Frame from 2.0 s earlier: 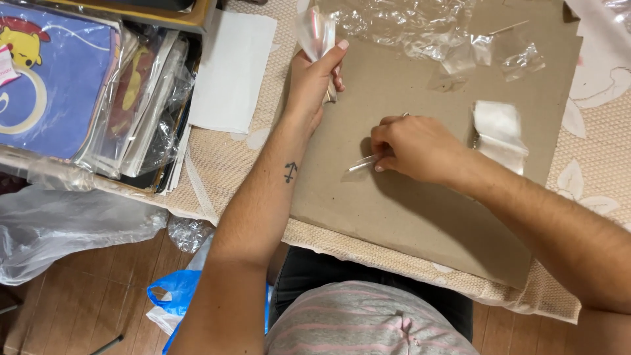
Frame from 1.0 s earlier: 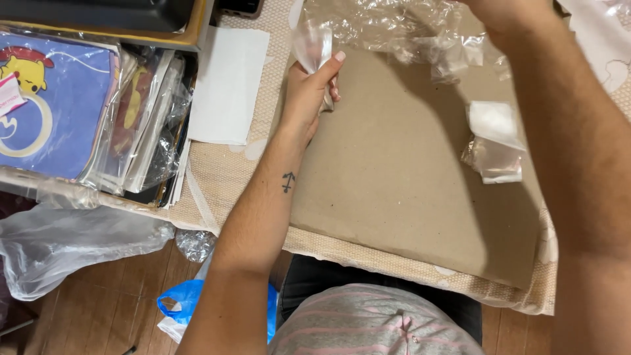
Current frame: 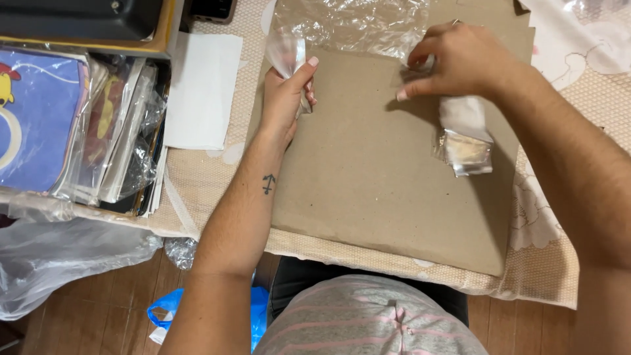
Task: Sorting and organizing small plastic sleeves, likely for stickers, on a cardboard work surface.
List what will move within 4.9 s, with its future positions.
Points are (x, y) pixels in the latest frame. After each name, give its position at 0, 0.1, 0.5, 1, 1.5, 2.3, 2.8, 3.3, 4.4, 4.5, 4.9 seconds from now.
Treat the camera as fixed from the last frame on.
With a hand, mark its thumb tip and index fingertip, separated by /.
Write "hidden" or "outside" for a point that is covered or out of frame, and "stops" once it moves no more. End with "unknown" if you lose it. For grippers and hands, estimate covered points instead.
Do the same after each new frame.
bunch of small clear plastic sleeves: (291, 65) (291, 62) (290, 63) (289, 64) (291, 64) (291, 62) (297, 64) (339, 84) (409, 124) (410, 123) (403, 134)
small clear plastic sleeve: (418, 69) (414, 65) (399, 56) hidden hidden hidden hidden hidden hidden hidden hidden
small clear plastic sleeve: (436, 44) (436, 44) (436, 44) (436, 44) (416, 48) (429, 54) (429, 54) hidden hidden hidden hidden
crinkled clear plastic sleeve: (482, 53) (482, 53) (482, 53) (482, 53) (482, 53) (482, 50) (468, 34) hidden hidden hidden hidden
left hand: (316, 58)/(310, 68) (316, 58)/(308, 71) (313, 58)/(307, 68) (314, 56)/(306, 71) (314, 57)/(304, 73) (315, 57)/(309, 69) (320, 62)/(315, 67) (357, 90)/(363, 90) (434, 131)/(425, 135) (433, 131)/(426, 136) (416, 125)/(428, 128)
right hand: (400, 95)/(412, 64) (413, 80)/(416, 67) (433, 47)/(422, 50) outside (456, 38)/(463, 32) (489, 75)/(499, 62) (468, 21)/(459, 27) (445, 77)/(452, 25) (501, 126)/(502, 90) (497, 120)/(499, 88) (494, 112)/(504, 75)

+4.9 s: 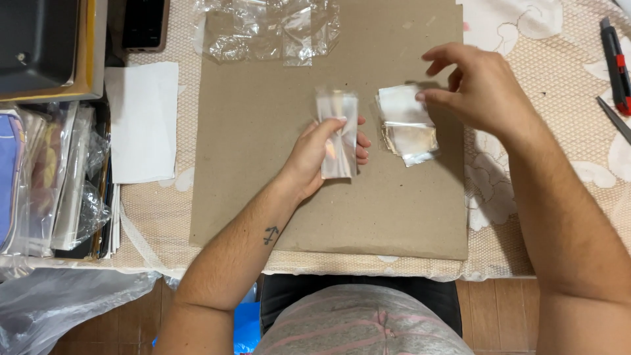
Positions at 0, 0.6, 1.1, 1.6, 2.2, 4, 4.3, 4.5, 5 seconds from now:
bunch of small clear plastic sleeves: (338, 134) (357, 139) (353, 137) (348, 140) (343, 135) (344, 134) (342, 133) (342, 136) (347, 130)
small clear zip sleeve: hidden (379, 141) (401, 148) (403, 125) (408, 110) hidden hidden hidden hidden
left hand: (347, 123)/(363, 123) (388, 156)/(376, 142) (384, 152)/(378, 141) (381, 146)/(379, 139) (366, 134)/(364, 124) (374, 136)/(360, 132) (370, 137)/(356, 129) (367, 134)/(354, 128) (374, 141)/(365, 122)
right hand: (421, 98)/(424, 60) (390, 130)/(396, 124) (417, 111)/(417, 92) (404, 115)/(406, 92) (415, 113)/(418, 108) (248, 333)/(271, 337) (346, 299)/(377, 299) (396, 173)/(421, 169) (376, 141)/(381, 137)

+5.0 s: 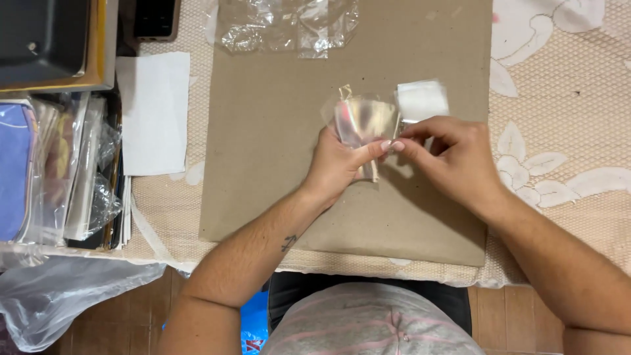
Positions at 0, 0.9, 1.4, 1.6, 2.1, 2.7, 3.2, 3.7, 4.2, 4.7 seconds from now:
bunch of small clear plastic sleeves: (364, 131) (364, 140) stops
small clear zip sleeve: (386, 133) (428, 120) hidden hidden hidden hidden hidden hidden hidden hidden
small clear zip sleeve: hidden hidden (400, 134) (425, 123) (427, 120) hidden hidden hidden hidden hidden
small clear zip sleeve: hidden hidden hidden hidden hidden (386, 144) (428, 119) hidden hidden hidden
left hand: (393, 144)/(383, 123) (386, 140)/(382, 128) (401, 154)/(385, 136) (398, 155)/(388, 145) (387, 141)/(384, 131) (402, 159)/(389, 133) (388, 143)/(382, 136) (391, 149)/(385, 131) (396, 152)/(387, 141) (383, 141)/(379, 130)
right hand: (394, 144)/(400, 139) (452, 94)/(462, 94) (413, 124)/(412, 125) (445, 117)/(442, 120) (451, 98)/(454, 98) (394, 140)/(396, 138) (446, 104)/(444, 109) (406, 135)/(409, 130) (440, 113)/(438, 123) (448, 100)/(453, 101)

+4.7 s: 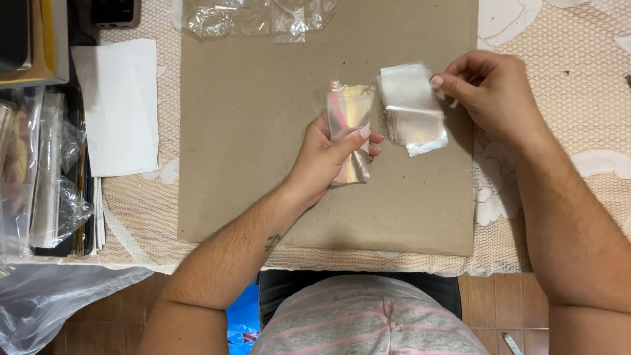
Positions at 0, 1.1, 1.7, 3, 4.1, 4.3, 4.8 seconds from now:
small clear zip sleeve: hidden hidden hidden hidden (394, 125) (409, 111) hidden
left hand: (367, 131)/(363, 119) (368, 131)/(360, 122) (381, 145)/(374, 133) (381, 146)/(375, 125) (379, 143)/(366, 124) (379, 141)/(369, 134) (378, 142)/(371, 130)
right hand: (434, 83)/(440, 85) (437, 70)/(452, 68) (425, 98)/(428, 109) (423, 97)/(425, 105) (403, 104)/(404, 110) (426, 88)/(424, 95) (394, 116)/(400, 113)

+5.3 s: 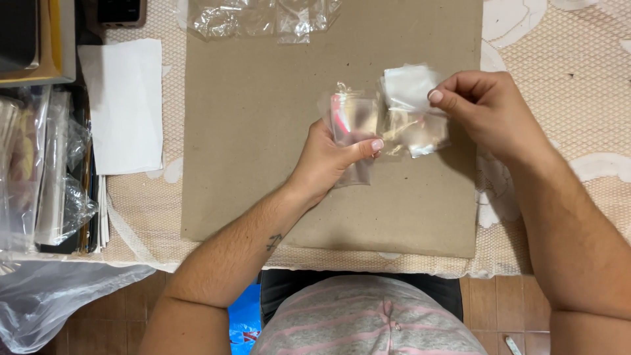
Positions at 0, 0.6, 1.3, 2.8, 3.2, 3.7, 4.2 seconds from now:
bunch of small clear plastic sleeves: (354, 134) (326, 127) (385, 145) (368, 129) (367, 119) (352, 119) (356, 120)
small clear zip sleeve: hidden hidden hidden hidden (390, 123) (416, 119) (421, 112)
left hand: (382, 145)/(373, 140) (347, 120)/(350, 117) (419, 137)/(408, 119) (401, 136)/(410, 112) (412, 140)/(408, 120) (388, 127)/(388, 120) (380, 118)/(389, 113)
right hand: (430, 96)/(427, 105) (504, 73)/(497, 51) (443, 149)/(466, 96) (388, 172)/(391, 174) (412, 126)/(414, 130) (435, 110)/(437, 111) (444, 95)/(447, 104)

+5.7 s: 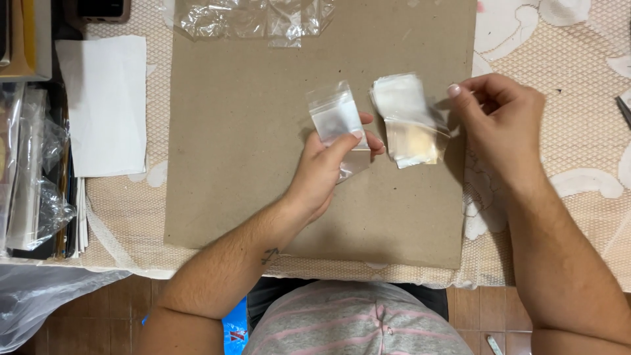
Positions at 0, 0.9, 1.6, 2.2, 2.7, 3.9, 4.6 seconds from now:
bunch of small clear plastic sleeves: (339, 130) (352, 140) (349, 139) (349, 140) (356, 143) (363, 151) (347, 145)
small clear zip sleeve: hidden hidden hidden (378, 148) (399, 141) hidden hidden
left hand: (358, 134)/(370, 122) (373, 143)/(383, 138) (368, 140)/(380, 132) (398, 163)/(385, 140) (397, 172)/(383, 144) (381, 151)/(394, 137) (374, 145)/(391, 123)
right hand: (451, 91)/(448, 98) (466, 93)/(461, 79) (467, 98)/(467, 64) (391, 154)/(395, 151) (405, 137)/(409, 142) (488, 107)/(475, 66) (378, 180)/(403, 143)

